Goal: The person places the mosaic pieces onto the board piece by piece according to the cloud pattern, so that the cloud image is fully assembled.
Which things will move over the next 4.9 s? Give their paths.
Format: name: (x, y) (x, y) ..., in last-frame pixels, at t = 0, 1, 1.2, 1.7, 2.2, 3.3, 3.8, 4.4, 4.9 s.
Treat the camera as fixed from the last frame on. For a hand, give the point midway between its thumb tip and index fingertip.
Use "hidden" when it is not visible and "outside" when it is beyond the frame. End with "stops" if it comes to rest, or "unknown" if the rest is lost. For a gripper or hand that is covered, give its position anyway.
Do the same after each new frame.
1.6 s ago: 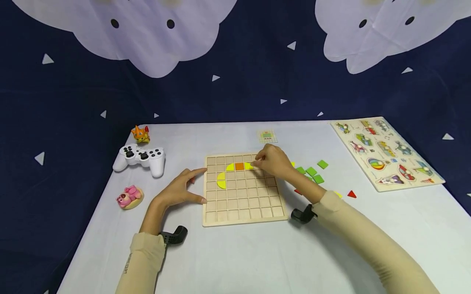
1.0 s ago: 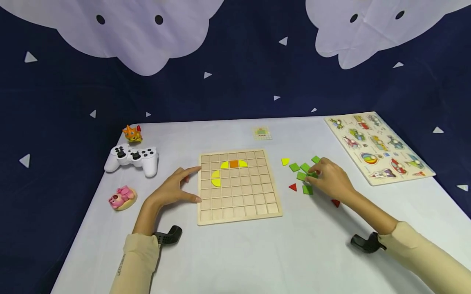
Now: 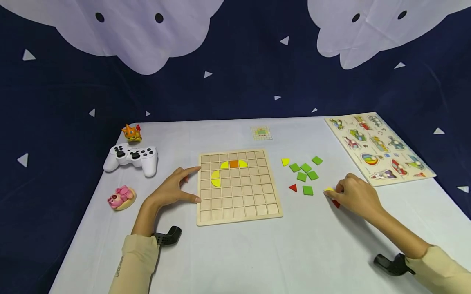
yellow quarter-circle tile: (329, 190) (326, 185) (326, 185) (324, 184) (325, 182) (283, 175) (269, 173) (256, 170) (253, 172)
right hand: (334, 197) (329, 187) (330, 188) (327, 186) (327, 185) (284, 176) (269, 174) (256, 172) (254, 172)

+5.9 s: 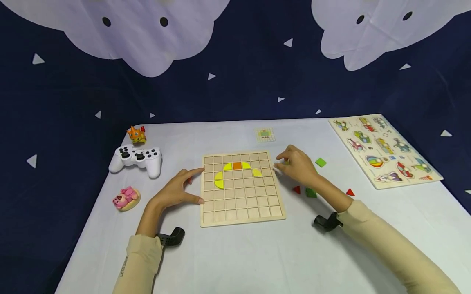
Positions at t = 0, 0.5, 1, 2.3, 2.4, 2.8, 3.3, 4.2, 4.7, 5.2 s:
yellow quarter-circle tile: (289, 163) (289, 163) (288, 163) (259, 181) stops
green square tile: (298, 169) (298, 169) (298, 169) (298, 169) (298, 169) (298, 169) (298, 169) (298, 169) (293, 168) (266, 169)
right hand: (276, 163) (292, 165) (291, 165) (261, 185) (261, 186) (259, 184) (264, 178) (301, 170) (296, 170) (268, 171)

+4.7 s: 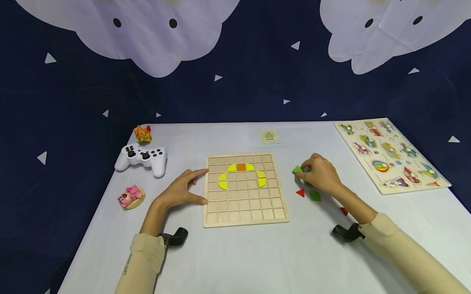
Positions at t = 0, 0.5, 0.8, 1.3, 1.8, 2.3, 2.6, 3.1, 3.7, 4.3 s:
green square tile: (297, 171) (271, 171) (252, 172) (236, 173) (232, 175) stops
right hand: (300, 173) (272, 173) (254, 173) (238, 174) (235, 177) (234, 178) (235, 175) (279, 164) (322, 162) (328, 166)

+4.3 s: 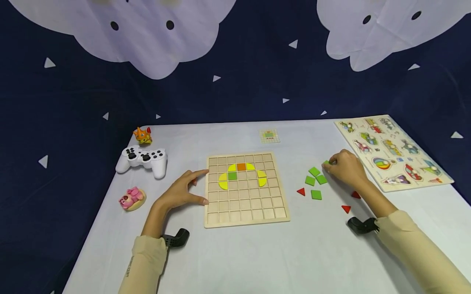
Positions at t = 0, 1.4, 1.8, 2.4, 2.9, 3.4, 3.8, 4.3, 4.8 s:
green square tile: (326, 164) (267, 166) (253, 172) (241, 175) stops
right hand: (328, 164) (267, 168) (254, 174) (243, 177) (242, 177) (264, 170) (302, 168) (317, 173) (308, 171)

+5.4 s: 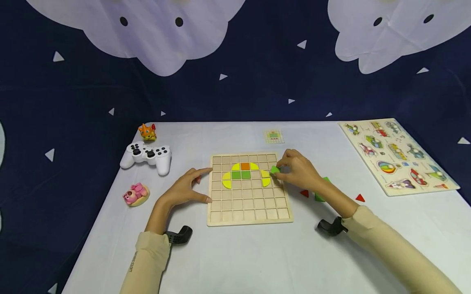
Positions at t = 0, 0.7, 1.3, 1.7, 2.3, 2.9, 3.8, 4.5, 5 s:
green square tile: (274, 171) (258, 172) stops
green square tile: (327, 180) (327, 180) (327, 180) (327, 180) (326, 180) (326, 181) (326, 181) (286, 179) (266, 182)
right hand: (277, 173) (260, 174) (258, 176) (258, 173) (303, 177) (325, 184) (327, 184) (287, 182) (266, 184)

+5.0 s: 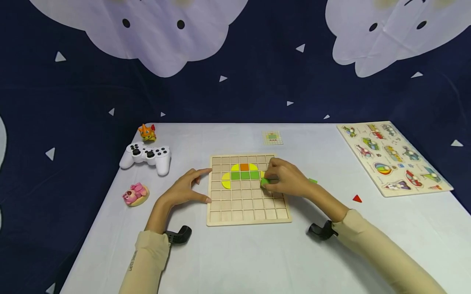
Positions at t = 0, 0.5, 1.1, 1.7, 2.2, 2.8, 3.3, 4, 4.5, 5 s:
green square tile: (264, 182) (248, 182) (237, 184) stops
green square tile: (313, 181) (313, 181) (313, 181) (313, 181) (312, 182) (312, 183) (309, 180) (281, 180) (263, 181) (250, 184)
right hand: (265, 184) (248, 185) (238, 187) (240, 184) (284, 178) (313, 184) (311, 183) (282, 183) (265, 184) (251, 186)

